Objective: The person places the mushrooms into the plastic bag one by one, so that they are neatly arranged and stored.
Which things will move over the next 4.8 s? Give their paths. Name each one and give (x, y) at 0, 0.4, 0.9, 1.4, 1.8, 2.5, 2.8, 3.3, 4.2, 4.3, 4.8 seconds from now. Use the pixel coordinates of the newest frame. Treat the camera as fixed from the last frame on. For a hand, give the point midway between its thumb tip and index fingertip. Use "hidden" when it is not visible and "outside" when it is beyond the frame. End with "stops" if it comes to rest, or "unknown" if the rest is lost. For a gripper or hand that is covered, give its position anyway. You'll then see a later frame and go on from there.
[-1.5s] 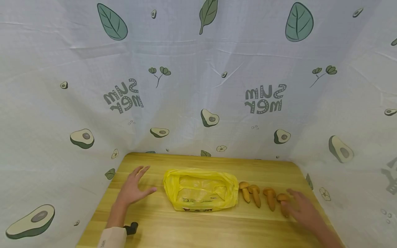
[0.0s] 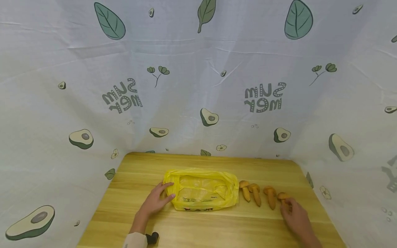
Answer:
orange-brown mushroom: (284, 201) (285, 201) (284, 195) (273, 189) (262, 185) (242, 178) (234, 177) (224, 177) (207, 179) (205, 179) (196, 183)
right hand: (292, 206) (293, 205) (292, 199) (280, 194) (268, 190) (249, 184) (242, 182) (232, 183) (213, 183) (211, 184) (202, 187)

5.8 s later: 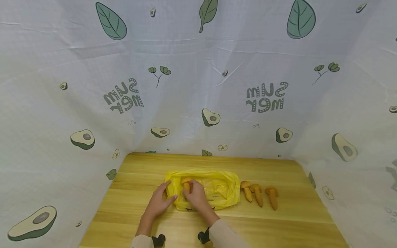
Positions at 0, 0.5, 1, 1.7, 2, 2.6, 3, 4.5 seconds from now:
right hand: (192, 189) (190, 191) (192, 191) (203, 190) (213, 189) (225, 186) (238, 188) (278, 196)

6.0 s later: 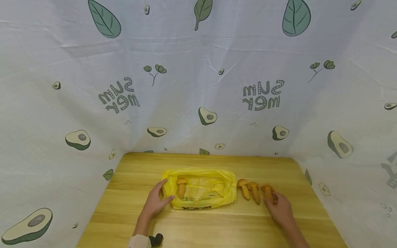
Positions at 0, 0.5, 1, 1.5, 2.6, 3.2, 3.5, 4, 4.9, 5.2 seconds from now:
orange-brown mushroom: (269, 194) (268, 193) (265, 189) (259, 184) (242, 178) (231, 176) (226, 176) (216, 176) (203, 180) (200, 182)
right hand: (278, 197) (276, 198) (274, 194) (268, 189) (250, 182) (240, 181) (233, 181) (223, 182) (210, 185) (207, 186)

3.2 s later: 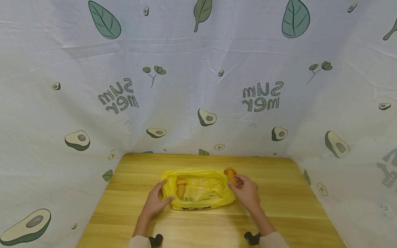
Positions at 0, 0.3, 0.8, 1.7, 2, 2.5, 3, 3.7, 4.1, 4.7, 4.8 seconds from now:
orange-brown mushroom: (231, 176) (225, 176) (216, 177) (202, 181) (199, 183) (195, 185) (193, 187) stops
right hand: (239, 181) (233, 182) (223, 182) (209, 186) (206, 187) (202, 190) (199, 190) (199, 191) (203, 190) (217, 189) (218, 189)

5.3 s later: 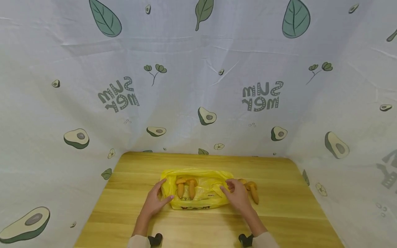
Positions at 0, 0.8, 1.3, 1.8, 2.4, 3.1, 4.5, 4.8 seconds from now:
orange-brown mushroom: (254, 192) (254, 192) (254, 192) (254, 192) (253, 190) (253, 189) (253, 186) (251, 184)
right hand: (230, 187) (249, 185) (257, 188) (264, 190) (262, 193) (260, 194) (261, 191) (259, 189)

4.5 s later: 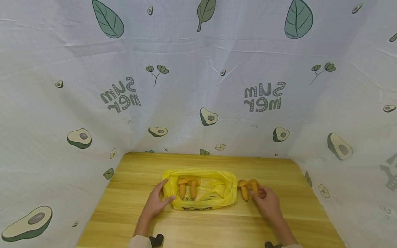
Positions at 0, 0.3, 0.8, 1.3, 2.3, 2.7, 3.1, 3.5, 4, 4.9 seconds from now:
orange-brown mushroom: (254, 187) (253, 185) (249, 183) (243, 181) (225, 178) (217, 179) (210, 183) (208, 184) (205, 185) (205, 187)
right hand: (263, 192) (261, 190) (257, 188) (251, 186) (232, 184) (223, 185) (217, 187) (215, 188) (211, 189) (212, 190)

